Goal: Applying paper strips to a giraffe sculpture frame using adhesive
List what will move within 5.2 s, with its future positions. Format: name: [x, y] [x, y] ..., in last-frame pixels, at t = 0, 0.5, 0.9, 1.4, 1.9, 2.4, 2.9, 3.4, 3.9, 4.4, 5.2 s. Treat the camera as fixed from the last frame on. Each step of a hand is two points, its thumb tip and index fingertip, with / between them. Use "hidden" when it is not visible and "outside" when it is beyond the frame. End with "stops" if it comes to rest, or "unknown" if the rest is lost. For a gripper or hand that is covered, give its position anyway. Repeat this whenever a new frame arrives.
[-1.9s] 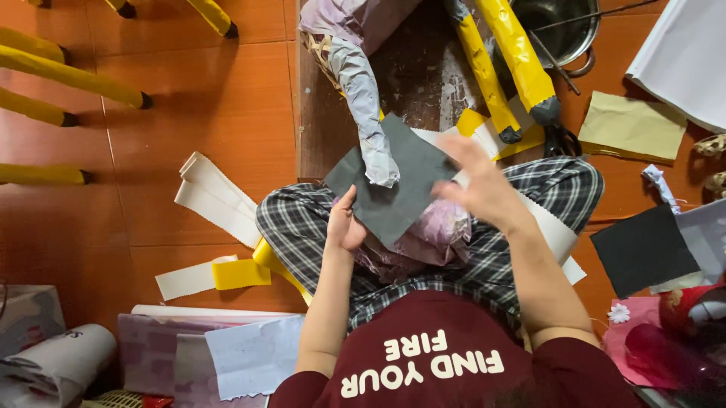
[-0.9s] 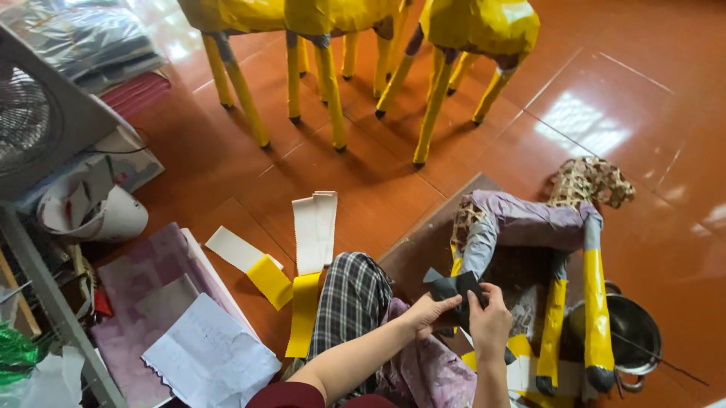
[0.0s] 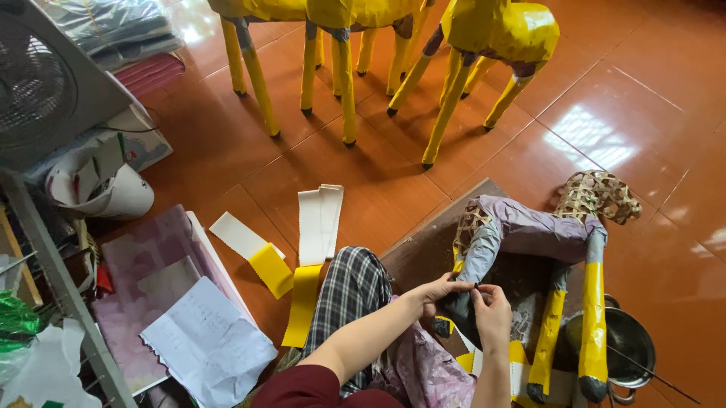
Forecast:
black paper square: [463, 300] [468, 316] [476, 317] [467, 309] [459, 310] [457, 311] [457, 312] [453, 312] [448, 311] [452, 306] [447, 302]
long yellow paper strip with white back: outside outside outside outside outside outside outside outside outside outside [478, 358]
left hand: [470, 285]/[462, 275] [477, 296]/[477, 285] [476, 297]/[475, 286] [475, 298]/[474, 286] [472, 284]/[475, 292] [469, 280]/[476, 287] [478, 291]/[470, 285] [476, 305]/[466, 287] [462, 295]/[464, 289] [461, 302]/[465, 295] [461, 297]/[460, 298]
right hand: [475, 292]/[477, 290] [480, 288]/[480, 289] [451, 349]/[453, 329] [482, 310]/[489, 300] [472, 286]/[495, 277] [465, 266]/[495, 253] [461, 253]/[491, 237] [489, 259]/[503, 248] [446, 310]/[466, 286] [448, 310]/[480, 290] [470, 380]/[484, 373]

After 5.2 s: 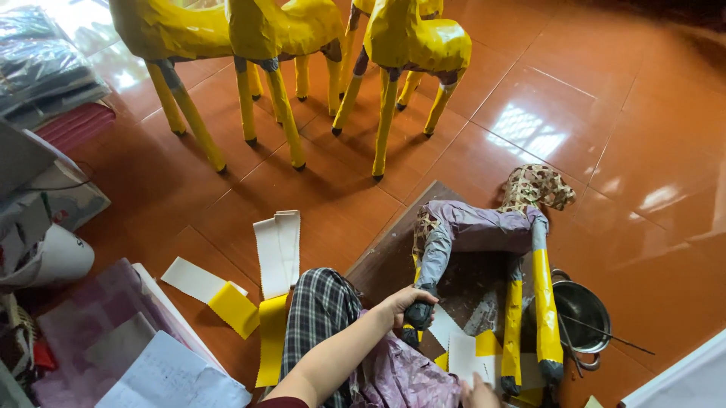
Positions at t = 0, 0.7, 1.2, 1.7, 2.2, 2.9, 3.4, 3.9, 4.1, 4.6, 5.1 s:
giraffe sculpture with bamboo frame and purple paper body: [482, 228] [483, 226] [482, 227] [490, 222] [489, 222] [486, 222] [479, 225] [486, 226] [487, 227] [497, 228] [497, 228]
black paper square: [421, 308] [417, 310] [411, 303] [414, 300] [412, 298] [415, 301] [412, 308] hidden hidden hidden [435, 327]
long yellow paper strip with white back: [465, 357] [483, 375] [492, 378] outside [590, 407] outside [574, 367] [499, 330] stops
left hand: [433, 300]/[432, 302] [426, 304]/[422, 297] [413, 299]/[410, 293] [412, 294]/[410, 292] [411, 294]/[409, 291] [416, 299]/[414, 296] [419, 299]/[415, 292] [417, 273]/[428, 284] [414, 271]/[418, 278] [418, 298]/[415, 299] [410, 297]/[408, 294]
right hand: [462, 381]/[474, 371] [491, 399]/[502, 378] [498, 382]/[508, 383] [599, 351]/[599, 336] [546, 321]/[550, 316] [533, 294]/[537, 301] [611, 337]/[608, 305] [427, 298]/[426, 278] [421, 301]/[418, 282] [445, 316]/[443, 302] [454, 314]/[454, 322]

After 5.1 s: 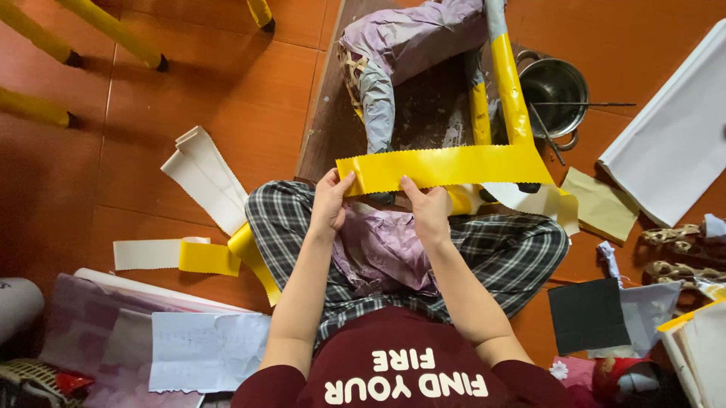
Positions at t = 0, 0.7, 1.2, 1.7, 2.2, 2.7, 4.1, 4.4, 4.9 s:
long yellow paper strip with white back: [454, 167] [464, 166] [466, 160] [469, 173] [455, 146] [331, 159] [424, 139] [431, 125] [418, 143]
left hand: [352, 172]/[350, 168] [361, 175]/[366, 160] [393, 171]/[381, 168] [387, 170]/[379, 169] [372, 156]/[381, 161] [323, 161]/[279, 141] [389, 162]/[371, 155] [388, 162]/[375, 152] [398, 173]/[368, 140]
right hand: [399, 176]/[404, 182] [396, 178]/[403, 177] [400, 169]/[405, 185] [378, 189]/[392, 156] [363, 167]/[371, 162] [373, 161]/[374, 155] [393, 162]/[390, 188] [374, 143]/[376, 143] [370, 125]/[368, 137]

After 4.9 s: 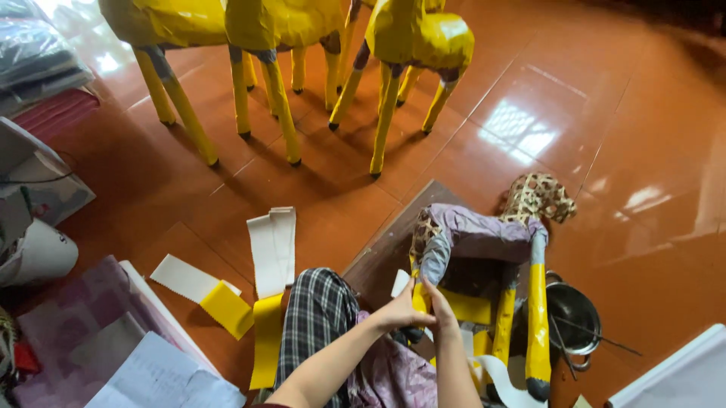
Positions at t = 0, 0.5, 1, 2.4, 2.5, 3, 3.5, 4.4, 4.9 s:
black paper square: [411, 335] [413, 337] [405, 342] [411, 345] [411, 345] [415, 349] [413, 344] [407, 344] [406, 354]
long yellow paper strip with white back: [459, 306] [423, 301] [407, 236] [446, 303] [429, 301] [424, 312] [469, 273] [426, 293] [424, 298]
left hand: [440, 321]/[422, 283] [432, 307]/[410, 264] [443, 258]/[441, 238] [434, 310]/[417, 282] [437, 311]/[418, 284] [438, 294]/[412, 257] [486, 270]/[495, 238] [440, 294]/[422, 279] [415, 270]/[406, 267]
right hand: [423, 273]/[416, 282] [434, 274]/[419, 283] [417, 300]/[437, 283] [430, 286]/[433, 293] [421, 283]/[430, 297] [433, 283]/[429, 286] [436, 281]/[458, 279] [449, 279]/[450, 273] [440, 266]/[434, 265]

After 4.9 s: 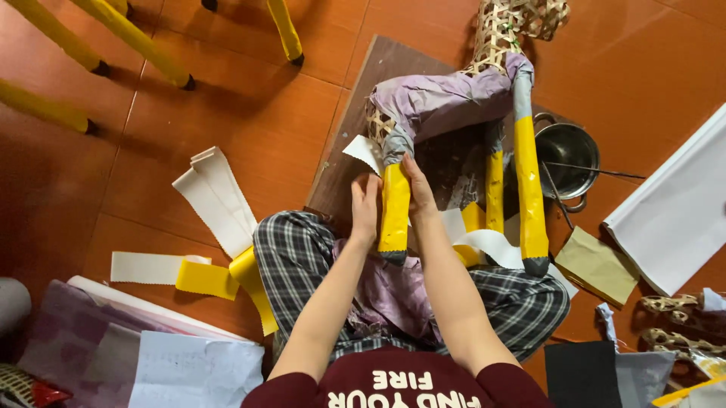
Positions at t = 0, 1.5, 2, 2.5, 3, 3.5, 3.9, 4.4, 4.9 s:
giraffe sculpture with bamboo frame and purple paper body: [448, 102] [452, 111] [468, 96] [402, 74] [382, 89] [377, 86] [382, 37] stops
black paper square: [392, 257] [392, 263] [403, 239] [417, 255] [415, 215] [422, 206] stops
long yellow paper strip with white back: [394, 198] [393, 208] [411, 186] [428, 182] [418, 149] [424, 143] stops
white-backed yellow paper strip: [493, 246] [493, 246] [493, 246] [493, 246] [493, 246] [493, 246] [369, 197] [437, 243] [481, 306]
left hand: [373, 174]/[365, 172] [379, 141]/[364, 108] [371, 157]/[344, 134] [343, 204]/[323, 157] [340, 174]/[323, 142] [332, 169]/[312, 137] [306, 162]/[301, 153] [408, 257]/[408, 250] [496, 302]/[477, 296]
right hand: [401, 156]/[395, 155] [408, 179]/[397, 174] [399, 196]/[414, 167] [432, 212]/[421, 172] [398, 192]/[420, 148] [418, 186]/[414, 173] [395, 218]/[400, 215] [468, 265]/[483, 251] [507, 300]/[497, 293]

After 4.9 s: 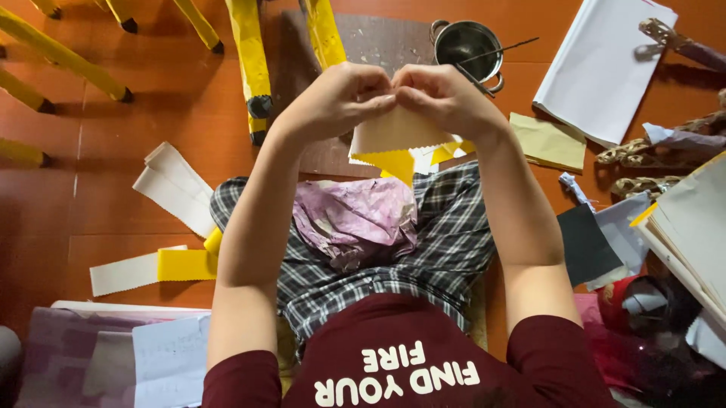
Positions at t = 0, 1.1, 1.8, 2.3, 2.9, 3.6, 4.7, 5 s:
white-backed yellow paper strip: [395, 134] [301, 213] [281, 225] [218, 122] [387, 56] [379, 92] [374, 106] [371, 100]
thin glue applicator stick: [476, 82] [476, 82] [476, 82] [476, 82] [476, 82] [465, 49] [386, 153] [403, 172]
left hand: [390, 103]/[376, 107] [370, 133]/[373, 130] [344, 148]/[348, 148] [348, 110]/[353, 107] [382, 155]/[373, 143] [372, 162]/[365, 157] [373, 167]/[370, 162] [367, 152]/[370, 149]
right hand: [396, 95]/[394, 102] [382, 128]/[379, 126] [411, 95]/[413, 98] [371, 119]/[387, 78] [411, 32]/outside [477, 81]/[475, 81] [410, 179]/[400, 168] [430, 210]/[421, 195]

